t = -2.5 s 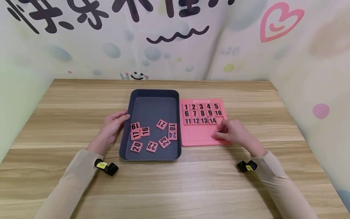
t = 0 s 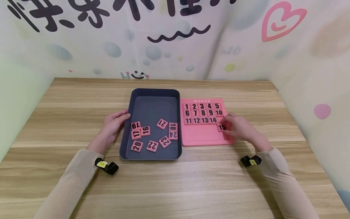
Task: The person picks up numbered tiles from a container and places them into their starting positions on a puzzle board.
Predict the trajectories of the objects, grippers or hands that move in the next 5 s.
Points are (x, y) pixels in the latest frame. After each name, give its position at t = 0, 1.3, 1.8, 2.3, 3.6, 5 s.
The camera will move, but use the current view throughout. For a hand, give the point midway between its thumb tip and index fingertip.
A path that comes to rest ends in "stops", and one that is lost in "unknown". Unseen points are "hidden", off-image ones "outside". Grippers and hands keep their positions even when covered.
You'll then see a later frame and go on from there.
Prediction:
pink number 15 tile: (222, 127) (221, 120) stops
pink number 16 tile: (145, 131) (145, 131) (145, 131) (145, 131) (145, 131) (184, 123)
right hand: (221, 129) (221, 122) (202, 115) (174, 120) (143, 130) (183, 124)

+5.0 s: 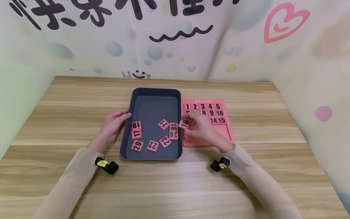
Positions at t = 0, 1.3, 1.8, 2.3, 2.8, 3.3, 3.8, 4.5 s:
pink number 16 tile: (184, 123) (189, 129) stops
right hand: (183, 124) (192, 131) (191, 130) (172, 122) (151, 130) (137, 132) (133, 129) (134, 132)

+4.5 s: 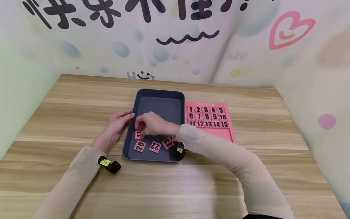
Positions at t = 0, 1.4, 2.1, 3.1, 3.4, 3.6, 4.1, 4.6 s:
pink number 17 tile: (139, 134) (162, 120) (202, 125) (203, 132) stops
right hand: (138, 133) (162, 121) (201, 128) (202, 135) (202, 134) (203, 134) (191, 124) (171, 127)

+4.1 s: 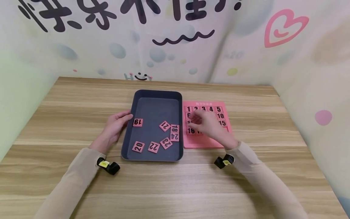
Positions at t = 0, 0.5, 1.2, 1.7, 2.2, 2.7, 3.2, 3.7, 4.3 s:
pink number 18 tile: (175, 129) (174, 127) (173, 125) (172, 124) (177, 119) (204, 130) (210, 136) (210, 135) (209, 132)
right hand: (188, 123) (169, 127) (166, 122) (168, 122) (174, 119) (199, 130) (206, 137) (207, 134) (208, 134)

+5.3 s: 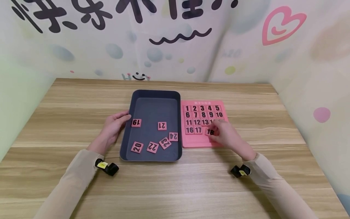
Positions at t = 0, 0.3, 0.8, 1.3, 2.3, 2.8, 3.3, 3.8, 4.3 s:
pink number 19 tile: (136, 123) (136, 123) (136, 123) (136, 123) (136, 123) (136, 122) (143, 115) (174, 110) (207, 123)
right hand: (209, 133) (208, 132) (206, 129) (173, 114) (136, 117) (135, 122) (142, 115) (172, 111) (205, 124)

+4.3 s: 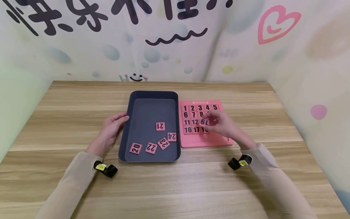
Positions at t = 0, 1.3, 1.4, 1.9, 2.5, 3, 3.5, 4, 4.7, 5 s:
pink number 19 tile: (205, 122) (216, 133) (216, 133) (216, 131) (213, 129) stops
right hand: (202, 124) (214, 134) (214, 134) (216, 136) (214, 133) (196, 122) (155, 133) (138, 144) (133, 148) (134, 148)

